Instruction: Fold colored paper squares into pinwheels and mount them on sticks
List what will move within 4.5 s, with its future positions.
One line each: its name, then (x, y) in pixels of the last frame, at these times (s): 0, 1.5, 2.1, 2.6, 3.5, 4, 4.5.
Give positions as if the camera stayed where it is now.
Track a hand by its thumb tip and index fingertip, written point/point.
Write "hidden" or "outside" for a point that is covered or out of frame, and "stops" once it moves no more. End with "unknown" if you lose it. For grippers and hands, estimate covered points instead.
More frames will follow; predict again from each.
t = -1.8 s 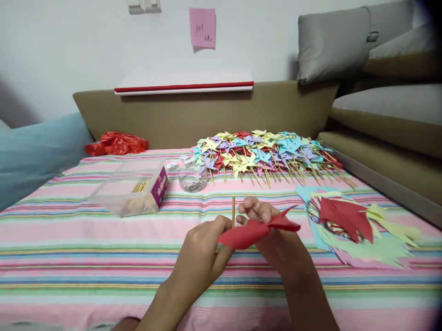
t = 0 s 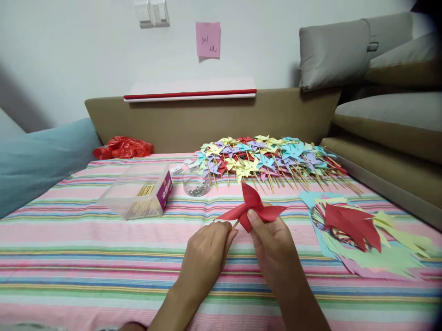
red paper pinwheel: (253, 210) (251, 194) (307, 160) hidden hidden hidden hidden
thin wooden stick: (235, 225) (238, 215) (301, 183) hidden hidden hidden hidden
red pinwheel paper: (352, 225) (352, 225) (352, 225) (352, 225) (345, 218) (361, 204) (245, 200)
left hand: (234, 232)/(233, 235) (233, 227)/(234, 246) (237, 228)/(235, 243) unknown
right hand: (250, 210)/(246, 204) (256, 204)/(253, 205) (297, 182)/(293, 191) unknown

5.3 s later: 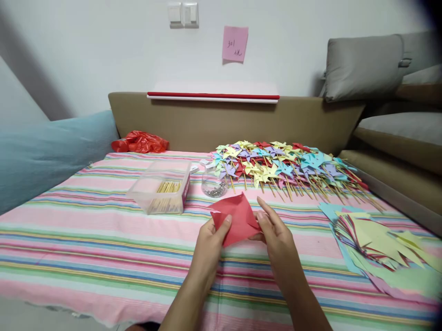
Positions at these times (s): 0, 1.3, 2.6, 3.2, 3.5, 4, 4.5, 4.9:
red pinwheel paper: (235, 219) (234, 210) (241, 223) (241, 217) (224, 211) (227, 210) (234, 214) (236, 215)
left hand: (234, 215)/(238, 213) (237, 221)/(238, 218) (236, 232)/(227, 206) (240, 223)/(237, 227) (224, 215)/(223, 219) (227, 218)/(221, 227) (233, 221)/(225, 232) (236, 223)/(229, 229)
right hand: (258, 214)/(256, 200) (242, 222)/(242, 226) (243, 225)/(237, 225) (241, 220)/(236, 215) (243, 224)/(251, 220) (233, 227)/(233, 228) (237, 222)/(243, 228) (236, 224)/(246, 231)

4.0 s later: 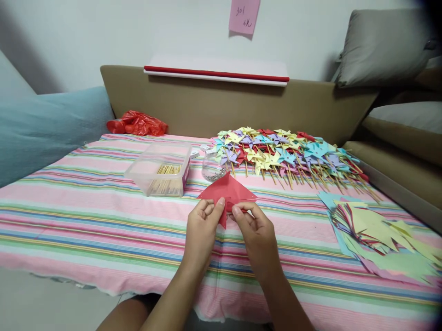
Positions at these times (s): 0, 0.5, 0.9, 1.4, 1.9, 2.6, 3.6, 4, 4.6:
red pinwheel paper: (227, 194) (234, 199) (236, 199) (238, 207) (239, 211) (236, 200) (232, 201) (235, 202) (236, 203)
left hand: (229, 200)/(222, 209) (235, 203)/(225, 213) (238, 205)/(230, 211) (234, 210)/(221, 222) (233, 213)/(225, 209) (231, 200)/(230, 210) (233, 203)/(227, 215) (234, 205)/(229, 217) (235, 207)/(230, 217)
right hand: (234, 208)/(233, 210) (238, 204)/(244, 211) (237, 206)/(246, 213) (237, 211)/(241, 200) (236, 213)/(235, 214) (241, 206)/(237, 202) (234, 211)/(239, 212) (236, 211)/(241, 215) (235, 210)/(243, 212)

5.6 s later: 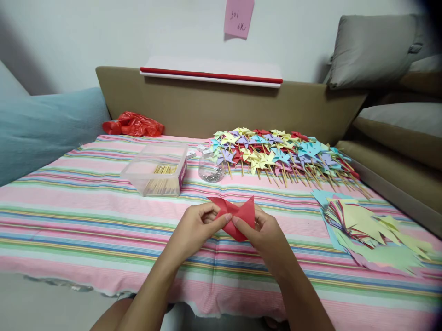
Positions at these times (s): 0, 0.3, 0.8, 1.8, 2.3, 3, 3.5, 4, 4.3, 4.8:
red pinwheel paper: (234, 214) (248, 198) (235, 203) (228, 200) (231, 200) (231, 201) (162, 161) (123, 156) (116, 160) (120, 159)
left hand: (232, 214)/(221, 224) (238, 210)/(234, 207) (234, 206)/(232, 213) (232, 205)/(224, 218) (236, 207)/(231, 215) (233, 206)/(228, 218) (165, 165)/(164, 172) (122, 157)/(122, 160) (114, 161)/(114, 161) (119, 158)/(121, 162)
right hand: (233, 217)/(229, 214) (248, 200)/(242, 202) (237, 204)/(232, 202) (236, 207)/(236, 211) (238, 206)/(238, 210) (236, 209)/(236, 212) (258, 199)/(256, 200) (211, 165)/(210, 165) (206, 172)/(208, 169) (207, 172)/(208, 169)

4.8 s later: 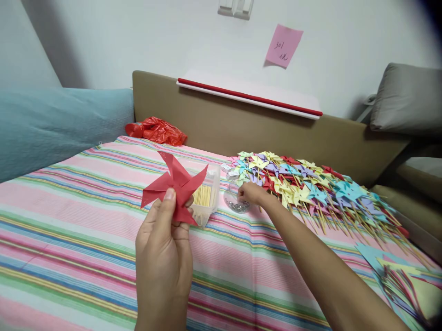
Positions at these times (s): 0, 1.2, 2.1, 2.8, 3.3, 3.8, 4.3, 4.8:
red pinwheel paper: (175, 188) (353, 258) (363, 275) (365, 270) (369, 279) (359, 280) (362, 275) (366, 277)
left hand: (175, 187)/(174, 190) (358, 266)/(345, 268) (348, 276)/(352, 275) (353, 277)/(351, 275) (351, 279)/(357, 277) (343, 278)/(349, 279) (336, 273)/(340, 262) (332, 271)/(346, 263)
right hand: (235, 196)/(236, 193) (376, 286)/(361, 288) (379, 285)/(368, 292) (391, 285)/(395, 257) (381, 294)/(361, 271) (359, 282)/(345, 274) (366, 275)/(338, 261) (385, 285)/(347, 266)

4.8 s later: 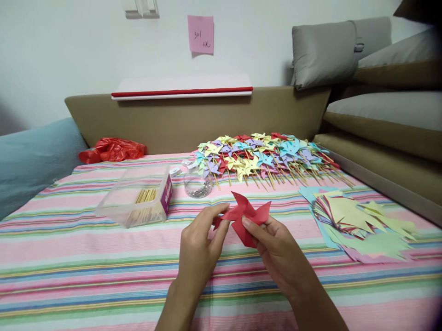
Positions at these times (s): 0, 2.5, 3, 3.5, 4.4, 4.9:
red pinwheel paper: (244, 216) (261, 209) (263, 208) (265, 210) (276, 257) (273, 249)
right hand: (245, 217)/(238, 213) (262, 208)/(256, 205) (266, 207)/(258, 204) (270, 208)/(262, 205) (286, 246)/(282, 250) (280, 239)/(280, 243)

